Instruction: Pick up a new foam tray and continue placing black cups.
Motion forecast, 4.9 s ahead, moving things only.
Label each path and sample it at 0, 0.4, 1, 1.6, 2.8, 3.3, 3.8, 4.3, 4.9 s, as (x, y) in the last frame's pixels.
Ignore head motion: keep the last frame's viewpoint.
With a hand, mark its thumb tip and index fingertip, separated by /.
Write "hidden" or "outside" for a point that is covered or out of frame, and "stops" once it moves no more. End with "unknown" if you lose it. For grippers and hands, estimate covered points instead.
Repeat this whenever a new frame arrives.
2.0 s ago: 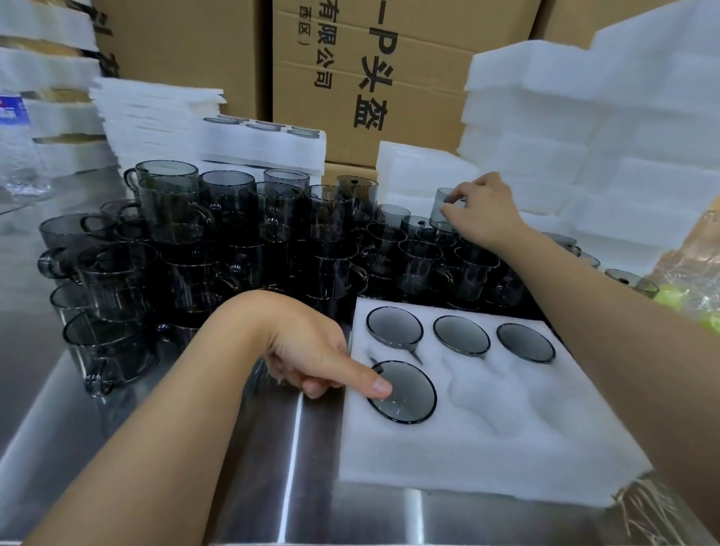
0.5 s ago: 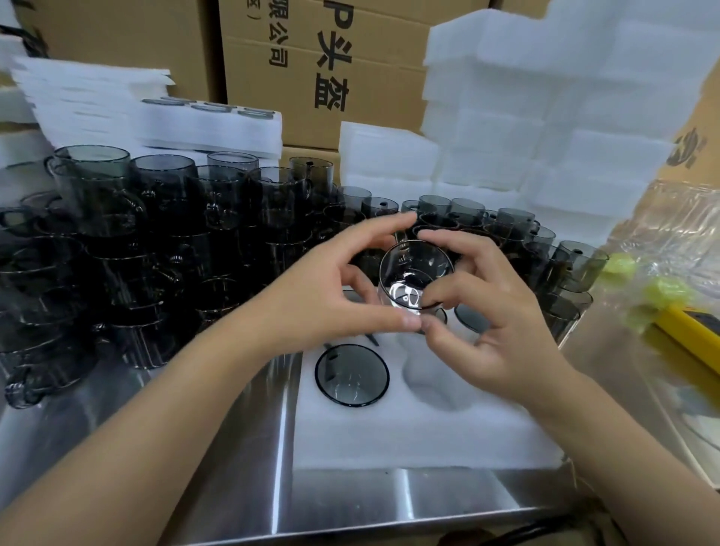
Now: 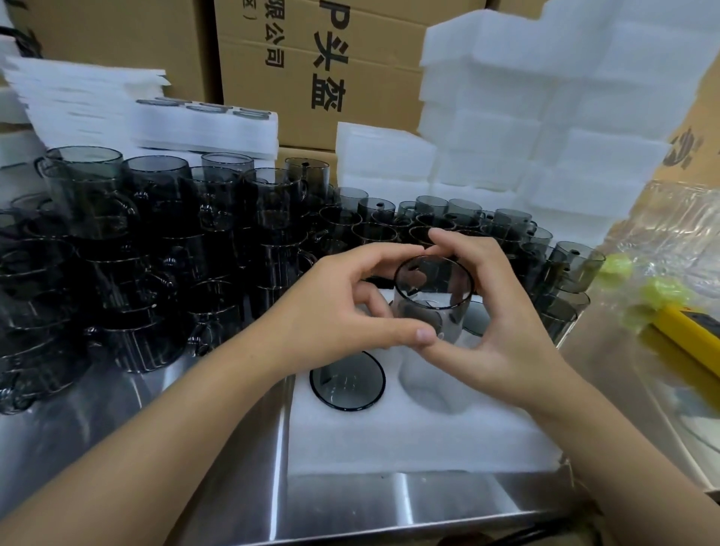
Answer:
smoky black glass cup: (431, 299) (443, 359) (438, 364) (438, 378) stops
smoky black glass cup: (276, 199) (276, 199) (276, 199) (276, 199) (276, 199) (267, 195) (299, 179) (425, 262) (433, 310)
left hand: (437, 343)/(437, 247) (413, 304)/(424, 255) (403, 275)/(424, 269) (417, 373)/(435, 297) (416, 342)/(408, 346) (409, 338)/(412, 337) (406, 336)/(411, 335) (406, 320)/(379, 322) (415, 344)/(419, 246)
right hand: (406, 326)/(425, 229) (413, 378)/(391, 308) (421, 382)/(386, 327) (413, 380)/(417, 369) (405, 346)/(445, 360) (276, 187)/(262, 146) (306, 189)/(310, 188) (454, 280)/(454, 277) (444, 321)/(457, 307)

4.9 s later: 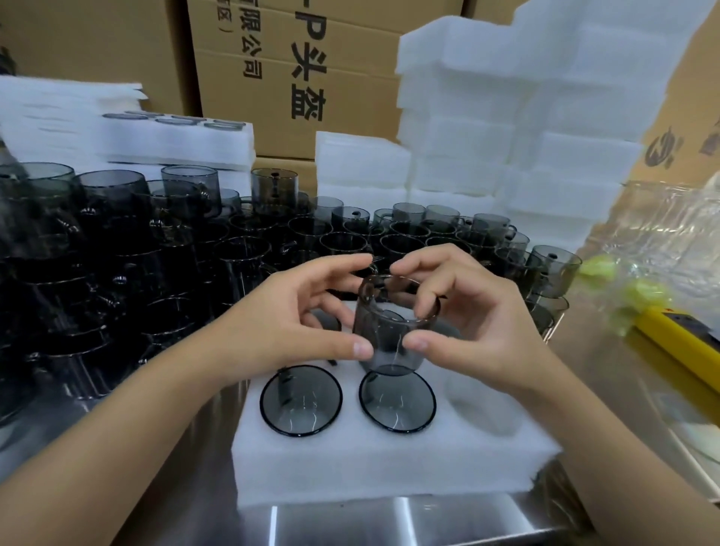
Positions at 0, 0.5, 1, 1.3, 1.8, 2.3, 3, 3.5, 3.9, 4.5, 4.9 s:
smoky black glass cup: (394, 323) (440, 322) (501, 378) (489, 382) (485, 389) (483, 391) (482, 392) (487, 412) stops
left hand: (373, 361)/(380, 257) (379, 330)/(388, 291) (368, 325)/(382, 310) (368, 328)/(385, 290) (371, 331)/(385, 292) (373, 331)/(387, 290) (371, 329)/(386, 300) (371, 328)/(385, 313) (370, 331)/(384, 321) (349, 326)/(369, 326) (344, 322)/(363, 325)
right hand: (402, 336)/(416, 321) (450, 330)/(438, 260) (500, 403)/(467, 310) (470, 426)/(432, 334) (486, 449)/(425, 346) (480, 452)/(420, 348) (463, 447)/(427, 369) (390, 328)/(404, 346) (385, 345)/(390, 351) (388, 329)/(408, 354) (445, 309)/(431, 296)

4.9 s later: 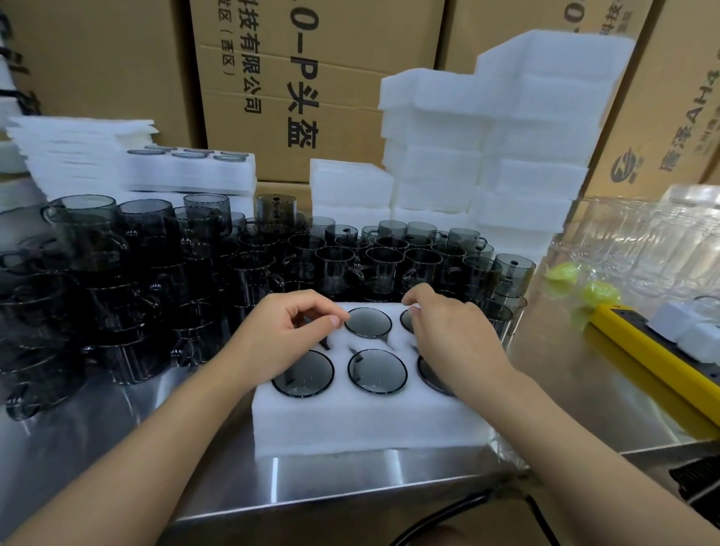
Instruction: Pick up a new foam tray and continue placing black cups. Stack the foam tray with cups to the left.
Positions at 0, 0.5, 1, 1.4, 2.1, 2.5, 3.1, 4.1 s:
white foam tray: (376, 379) (376, 379) (393, 350) (234, 74) (179, 138) stops
white foam tray: (351, 184) (351, 184) (351, 184) (351, 184) (351, 184) (346, 176) (327, 96) (342, 383)
smoky black glass cup: (377, 371) (377, 371) (393, 356) (226, 42) (175, 119) hidden hidden hidden
smoky black glass cup: (443, 375) (443, 375) (487, 354) (291, 39) (215, 119) (214, 112) hidden hidden
left hand: (336, 316)/(350, 318) (288, 311)/(297, 286) (296, 388)/(309, 306) (127, 31)/(140, 35) (109, 108)/(119, 121) (167, 116)/(173, 115) (234, 4)/(235, 33) (256, 392)/(270, 390)
right hand: (418, 306)/(407, 296) (445, 299)/(442, 294) (493, 432)/(465, 316) (292, 56)/(287, 52) (229, 119)/(235, 129) (311, 177)/(339, 169) (382, 147)/(378, 114) (416, 441)/(405, 379)

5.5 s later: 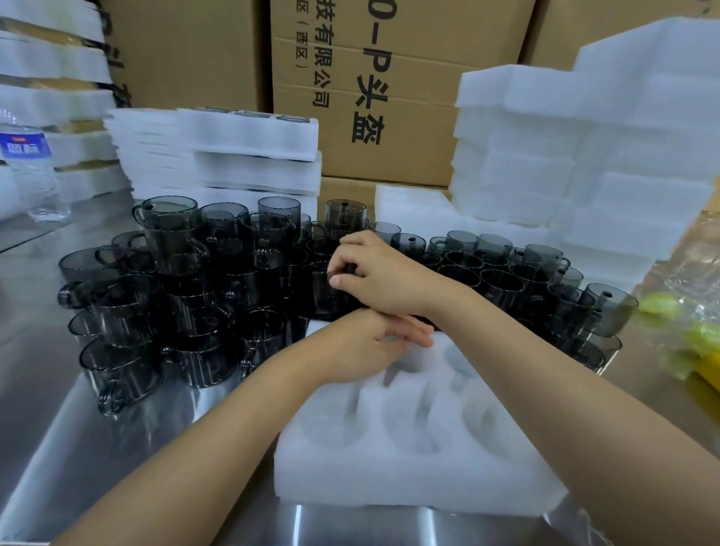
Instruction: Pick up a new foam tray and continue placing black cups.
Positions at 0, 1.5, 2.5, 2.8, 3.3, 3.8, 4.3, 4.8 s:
smoky black glass cup: (332, 289) (381, 282) (338, 338) (339, 345) stops
left hand: (406, 340)/(434, 342) (356, 265)/(375, 279) (354, 290)/(371, 286) (348, 325)/(366, 292) (339, 344)/(357, 292) (322, 358)/(342, 305) (323, 359)/(347, 323) (324, 358)/(346, 314)
right hand: (330, 280)/(328, 283) (356, 310)/(379, 244) (325, 356)/(318, 298) (327, 363)/(321, 298) (336, 339)/(320, 303) (329, 367)/(320, 327) (406, 285)/(400, 265) (401, 276)/(400, 269)

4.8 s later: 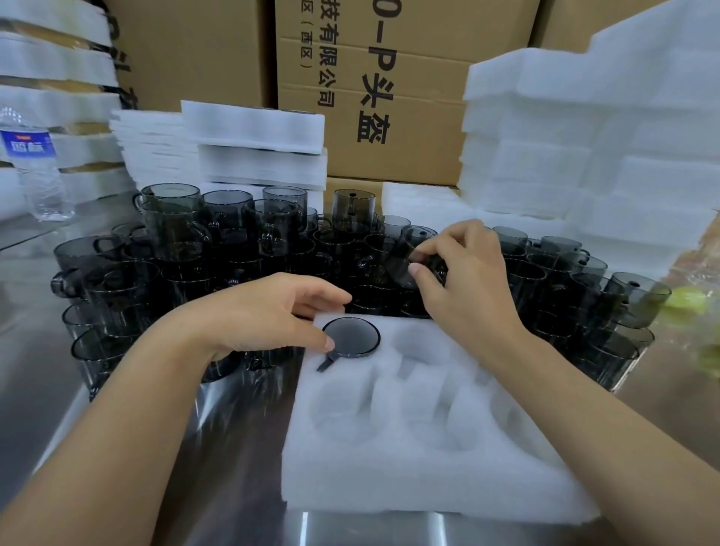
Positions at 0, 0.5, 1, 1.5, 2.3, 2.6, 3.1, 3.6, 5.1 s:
smoky black glass cup: (414, 266) (386, 254) (405, 274) (389, 275) (423, 321) (422, 332) (423, 339) (421, 343) (420, 344)
smoky black glass cup: (277, 227) (277, 227) (277, 227) (277, 227) (277, 227) (277, 227) (277, 227) (277, 227) (394, 255)
left hand: (334, 350)/(357, 303) (382, 300)/(388, 262) (405, 333)/(402, 255) (392, 331)/(393, 251) (390, 336)/(399, 275) (394, 333)/(402, 280) (395, 345)/(406, 289) (395, 343)/(407, 293) (398, 298)/(402, 266)
right hand: (415, 263)/(413, 256) (379, 269)/(398, 265) (366, 283)/(401, 243) (363, 305)/(388, 227) (416, 313)/(407, 279) (402, 327)/(400, 295) (399, 356)/(402, 324) (403, 332)/(407, 320) (392, 277)/(404, 272)

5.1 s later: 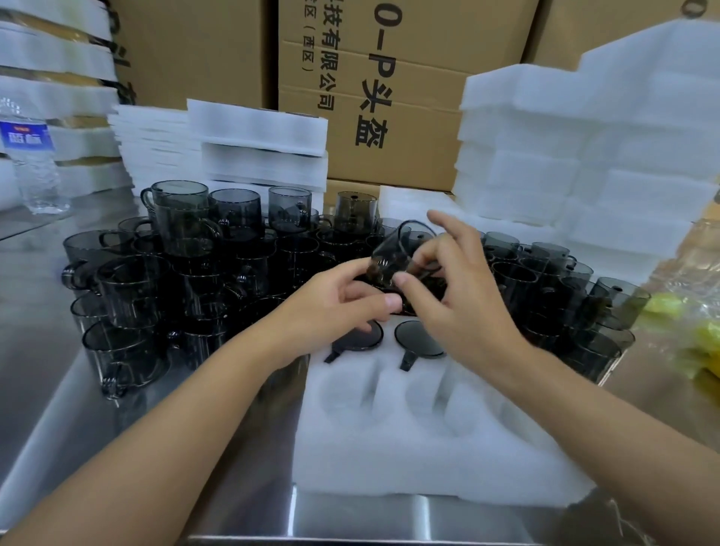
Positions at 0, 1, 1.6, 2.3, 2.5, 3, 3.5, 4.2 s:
smoky black glass cup: (401, 256) (406, 292) (435, 286) (492, 340) (488, 346) (483, 344) (481, 347) hidden
left hand: (403, 296)/(405, 266) (396, 308)/(396, 249) (398, 310)/(400, 261) (395, 305)/(408, 293) (395, 305)/(408, 294) (399, 308)/(410, 298) (398, 313)/(409, 302) (391, 313)/(405, 305)
right hand: (395, 276)/(408, 271) (370, 326)/(393, 255) (426, 283)/(434, 236) (486, 348)/(466, 304) (477, 348)/(463, 311) (463, 349)/(451, 324) (361, 225)/(347, 206) (317, 204)/(298, 188)

